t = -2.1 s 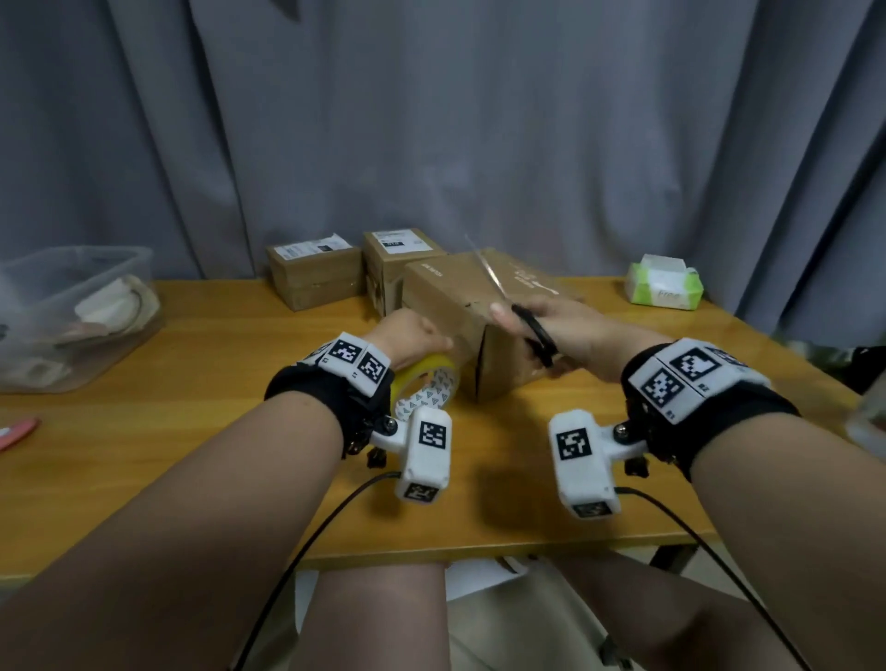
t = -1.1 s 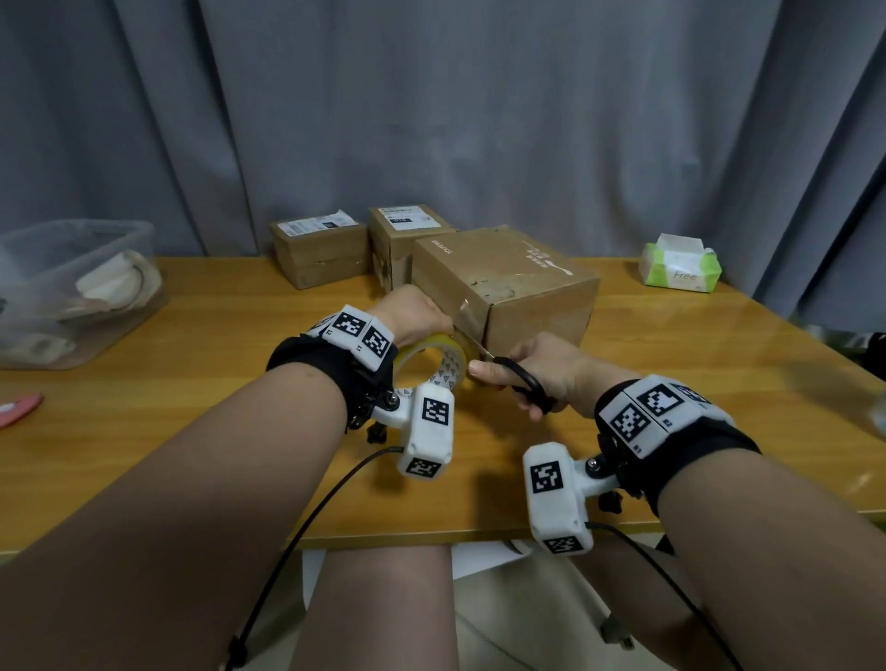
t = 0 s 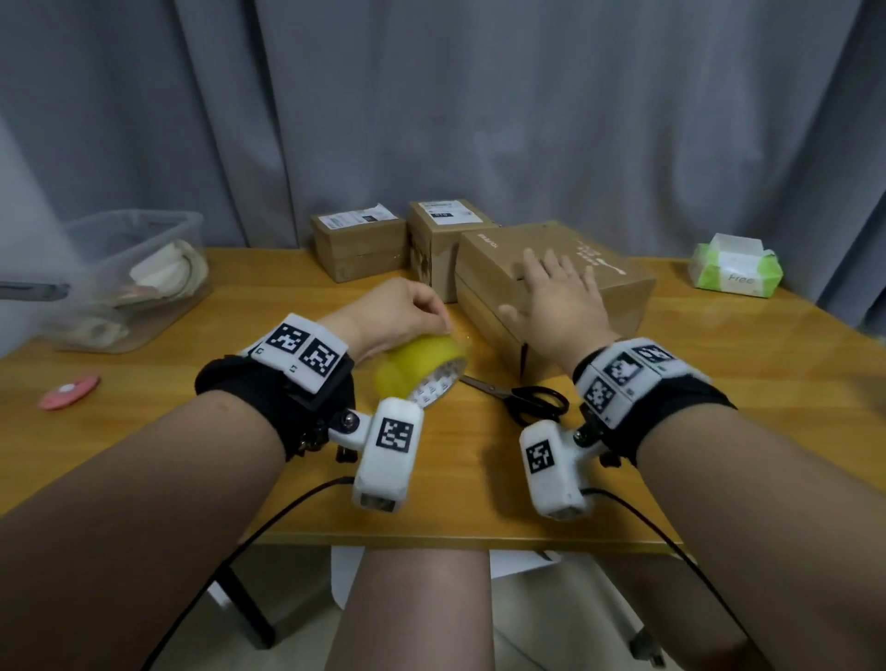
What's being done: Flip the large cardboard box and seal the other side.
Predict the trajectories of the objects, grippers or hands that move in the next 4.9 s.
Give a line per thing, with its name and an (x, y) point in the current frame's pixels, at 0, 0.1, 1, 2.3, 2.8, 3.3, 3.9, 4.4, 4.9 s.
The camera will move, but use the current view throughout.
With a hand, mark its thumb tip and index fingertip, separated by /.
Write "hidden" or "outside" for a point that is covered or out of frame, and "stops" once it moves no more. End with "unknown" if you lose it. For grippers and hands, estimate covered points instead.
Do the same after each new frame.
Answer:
large cardboard box: (551, 296) (559, 282) (559, 282) (559, 282) (551, 282) (559, 292) (562, 288) (586, 290) (571, 296)
yellow tape roll: (419, 371) (460, 348) (592, 355) (584, 333) (577, 338) (616, 367) (589, 377) (565, 377) (484, 340)
left hand: (452, 323)/(450, 324) (471, 301)/(469, 303) (539, 236)/(538, 243) (523, 253)/(518, 263) (546, 277)/(553, 266) (569, 280)/(560, 272) (573, 312)/(562, 273) (550, 250)/(527, 256) (522, 284)/(517, 306)
right hand: (505, 297)/(529, 247) (502, 274)/(515, 263) (565, 272)/(573, 297) (568, 265)/(579, 272) (558, 271)/(562, 282) (589, 286)/(606, 300) (588, 314)/(593, 320) (565, 317)/(570, 321) (542, 288)/(516, 259)

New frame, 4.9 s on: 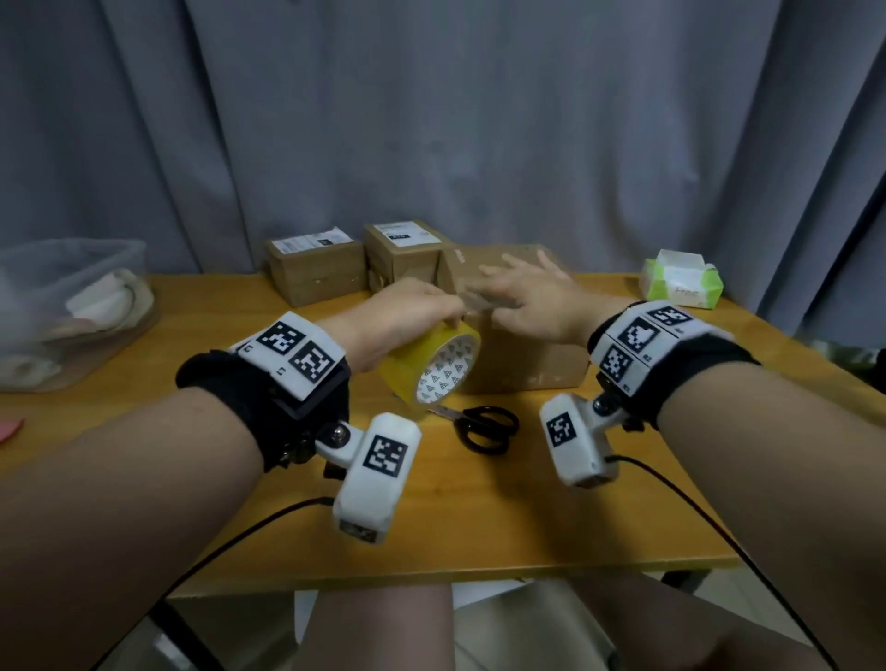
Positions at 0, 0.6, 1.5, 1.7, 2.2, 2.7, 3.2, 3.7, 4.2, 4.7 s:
large cardboard box: (515, 318) (506, 326) (525, 325) (527, 323) (531, 325) (531, 325) (513, 328) stops
black-handled scissors: (468, 422) (468, 422) (468, 422) (468, 422) (468, 422) (468, 422) (468, 422) (485, 416) (535, 384) (501, 376)
yellow tape roll: (432, 365) (382, 366) (381, 382) (383, 377) (385, 381) (392, 374) (402, 376) (395, 393) (408, 391) (405, 384)
left hand: (467, 308)/(463, 330) (428, 319)/(420, 304) (423, 341)/(421, 337) (423, 340)/(413, 328) (428, 338)/(418, 339) (428, 342)/(412, 320) (431, 346)/(421, 326) (427, 350)/(411, 335) (422, 333)/(410, 358) (429, 346)/(416, 349)
right hand: (490, 310)/(465, 281) (438, 303)/(463, 286) (435, 307)/(455, 275) (436, 316)/(467, 269) (443, 305)/(473, 270) (447, 313)/(475, 273) (468, 270)/(463, 281) (513, 424)/(499, 399) (505, 402)/(526, 403) (468, 380)/(484, 398)

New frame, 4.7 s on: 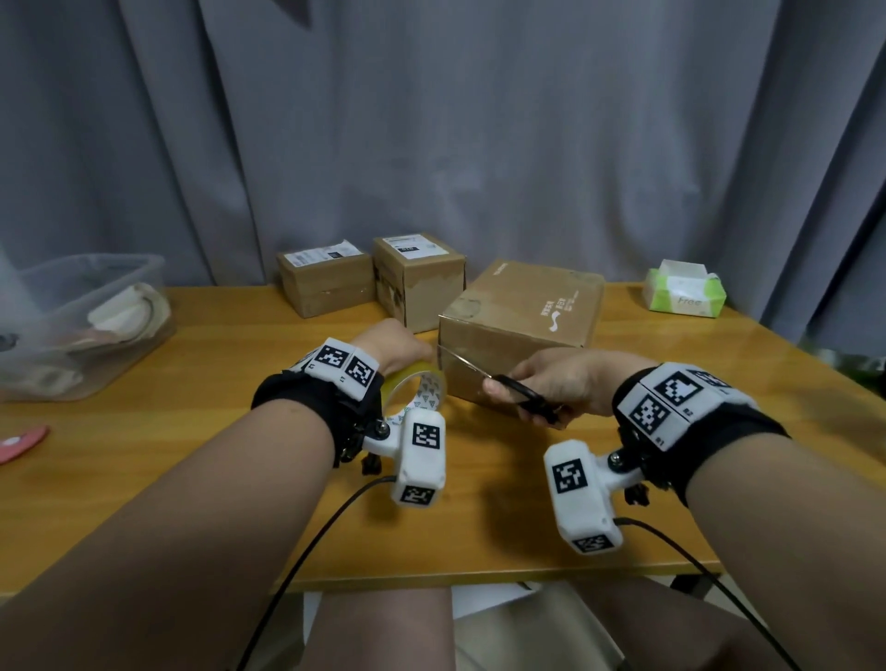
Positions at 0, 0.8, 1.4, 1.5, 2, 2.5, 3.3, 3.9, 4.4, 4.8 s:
large cardboard box: (521, 329) (521, 329) (521, 329) (505, 343) (511, 337) (507, 332) stops
black-handled scissors: (507, 383) (505, 384) (482, 429) stops
yellow tape roll: (413, 392) (409, 394) (371, 401) (367, 402) (368, 402) (382, 403) (378, 374) (364, 384) (365, 395) (356, 388)
left hand: (436, 354)/(423, 357) (434, 359)/(411, 360) (386, 337)/(385, 341) (377, 335)/(377, 341) (379, 335)/(378, 342) (407, 336)/(404, 342) (403, 337)/(383, 363) (402, 347)/(396, 339) (390, 349)/(388, 357) (379, 355)/(372, 354)
right hand: (475, 387)/(490, 405) (478, 398)/(491, 401) (452, 304)/(461, 317) (423, 288)/(444, 280) (438, 321)/(435, 297) (474, 332)/(464, 301) (417, 312)/(423, 327) (410, 315)/(416, 317) (406, 338)/(401, 332) (413, 327)/(422, 330)

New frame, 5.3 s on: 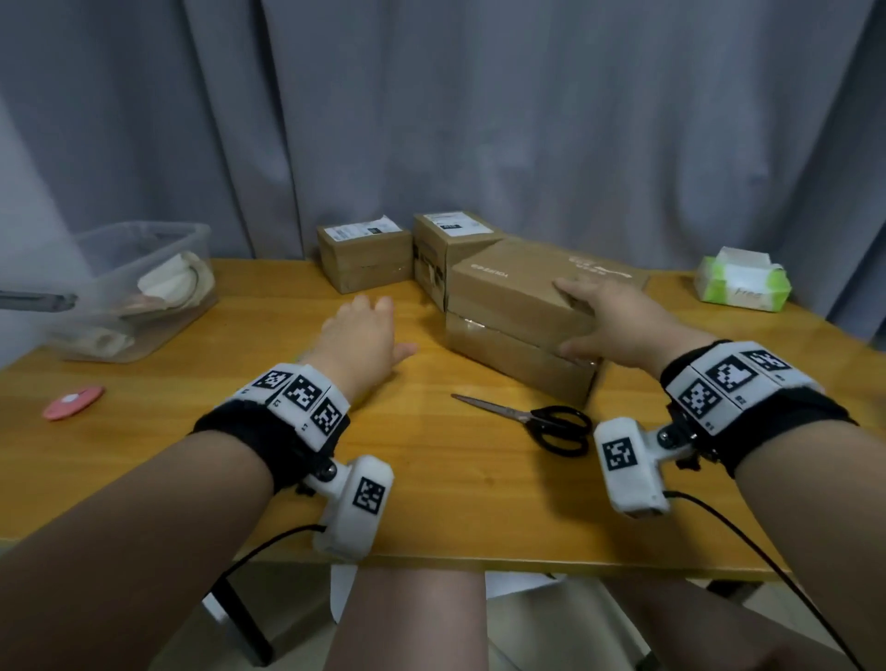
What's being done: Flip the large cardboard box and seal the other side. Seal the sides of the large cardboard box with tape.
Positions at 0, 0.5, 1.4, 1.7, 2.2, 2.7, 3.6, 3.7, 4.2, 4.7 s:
large cardboard box: (543, 315) (553, 314) (485, 298) (482, 297) (487, 309) (518, 345) (509, 331) stops
black-handled scissors: (532, 421) (532, 421) (525, 415) (597, 396) (652, 390) stops
yellow tape roll: (369, 370) (335, 374) (335, 374) (335, 374) (335, 374) (332, 341) (326, 272) (328, 200) (478, 93) (489, 124)
left hand: (415, 342)/(389, 304) (483, 319)/(467, 332) (573, 298)/(534, 259) (574, 282)/(536, 253) (558, 284)/(533, 275) (515, 285)/(480, 255) (335, 272)/(326, 281) (342, 200)/(337, 210) (467, 101)/(439, 103) (423, 136)/(425, 163)
right hand: (555, 352)/(558, 278) (607, 336)/(659, 287) (534, 436)/(552, 406) (633, 399)/(616, 395) (589, 243)/(594, 226) (558, 265)/(585, 291) (434, 249)/(455, 231) (460, 168)/(461, 175) (484, 129)/(473, 137) (485, 120)/(469, 135)

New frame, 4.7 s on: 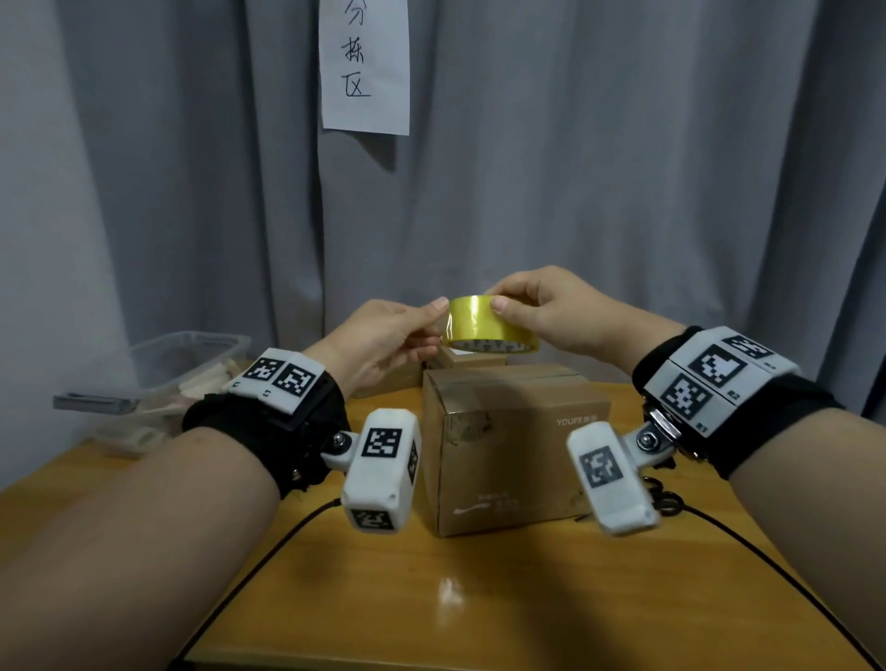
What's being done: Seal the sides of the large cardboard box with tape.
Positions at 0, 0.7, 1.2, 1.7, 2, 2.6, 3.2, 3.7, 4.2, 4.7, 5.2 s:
large cardboard box: (515, 448) (515, 448) (515, 448) (515, 448) (515, 448) (504, 450) (518, 450) (484, 455) stops
yellow tape roll: (491, 324) (488, 360) (473, 362) (470, 364) (470, 366) (477, 357) (542, 358) (514, 366) (563, 367) (556, 367) (622, 392)
left hand: (444, 302)/(444, 319) (389, 362)/(392, 377) (393, 400)/(393, 405) (405, 418)/(401, 421) (416, 427)/(383, 418) (481, 400)/(455, 363) (496, 405)/(458, 374) (479, 428)/(455, 377) (495, 428)/(457, 375) (517, 440)/(479, 375) (531, 440)/(491, 374)
right hand: (488, 299)/(477, 305) (446, 343)/(484, 338) (436, 336)/(452, 323) (426, 348)/(455, 334) (422, 348)/(455, 336) (445, 318)/(473, 329) (522, 314)/(532, 301) (499, 306)/(523, 332) (525, 317)/(551, 329) (525, 311)/(546, 329) (570, 363)/(597, 369)

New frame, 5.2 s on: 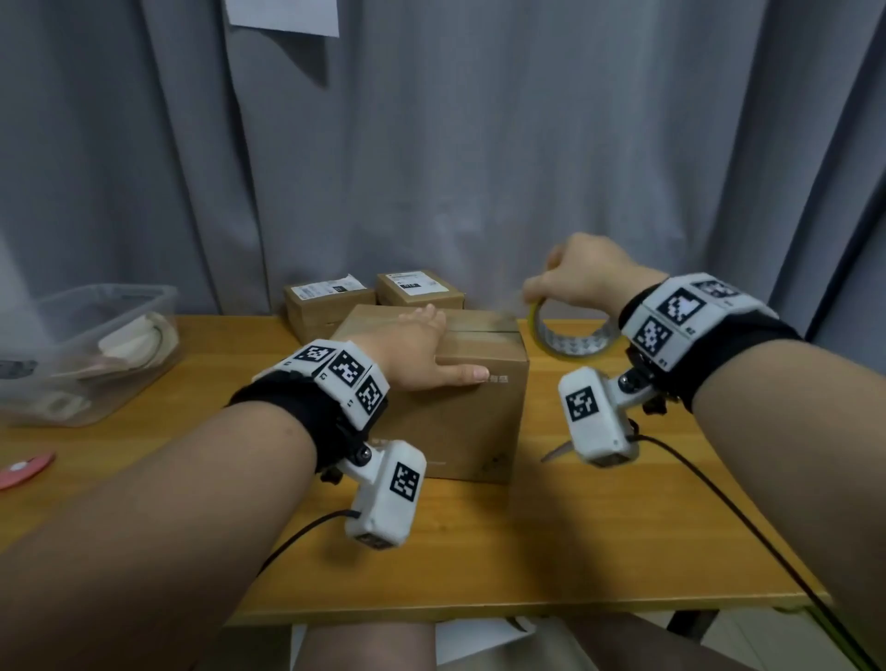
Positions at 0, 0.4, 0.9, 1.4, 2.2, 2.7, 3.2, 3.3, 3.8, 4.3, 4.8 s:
large cardboard box: (435, 396) (432, 395) (427, 394) (376, 397) (400, 393) (398, 399) (456, 363) (474, 378) (455, 395) (463, 395) (458, 390)
yellow tape roll: (574, 317) (576, 361) (569, 374) (520, 389) (524, 386) (530, 382) (526, 227) (510, 237) (434, 256) (490, 259) (594, 272)
left hand: (481, 375)/(441, 310) (483, 375)/(459, 314) (443, 336)/(414, 311) (482, 374)/(452, 312) (498, 374)/(493, 314) (496, 384)/(499, 316) (488, 295)/(451, 229) (480, 308)/(443, 255) (455, 312)/(427, 302) (491, 331)/(454, 296) (479, 331)/(435, 287)
right hand: (523, 292)/(552, 297) (510, 321)/(555, 344) (509, 324)/(553, 348) (478, 320)/(501, 361) (510, 335)/(526, 356) (531, 320)/(531, 335) (517, 143)/(531, 173) (484, 160)/(503, 181) (394, 190)/(413, 217) (454, 180)/(455, 209) (551, 224)/(577, 242)

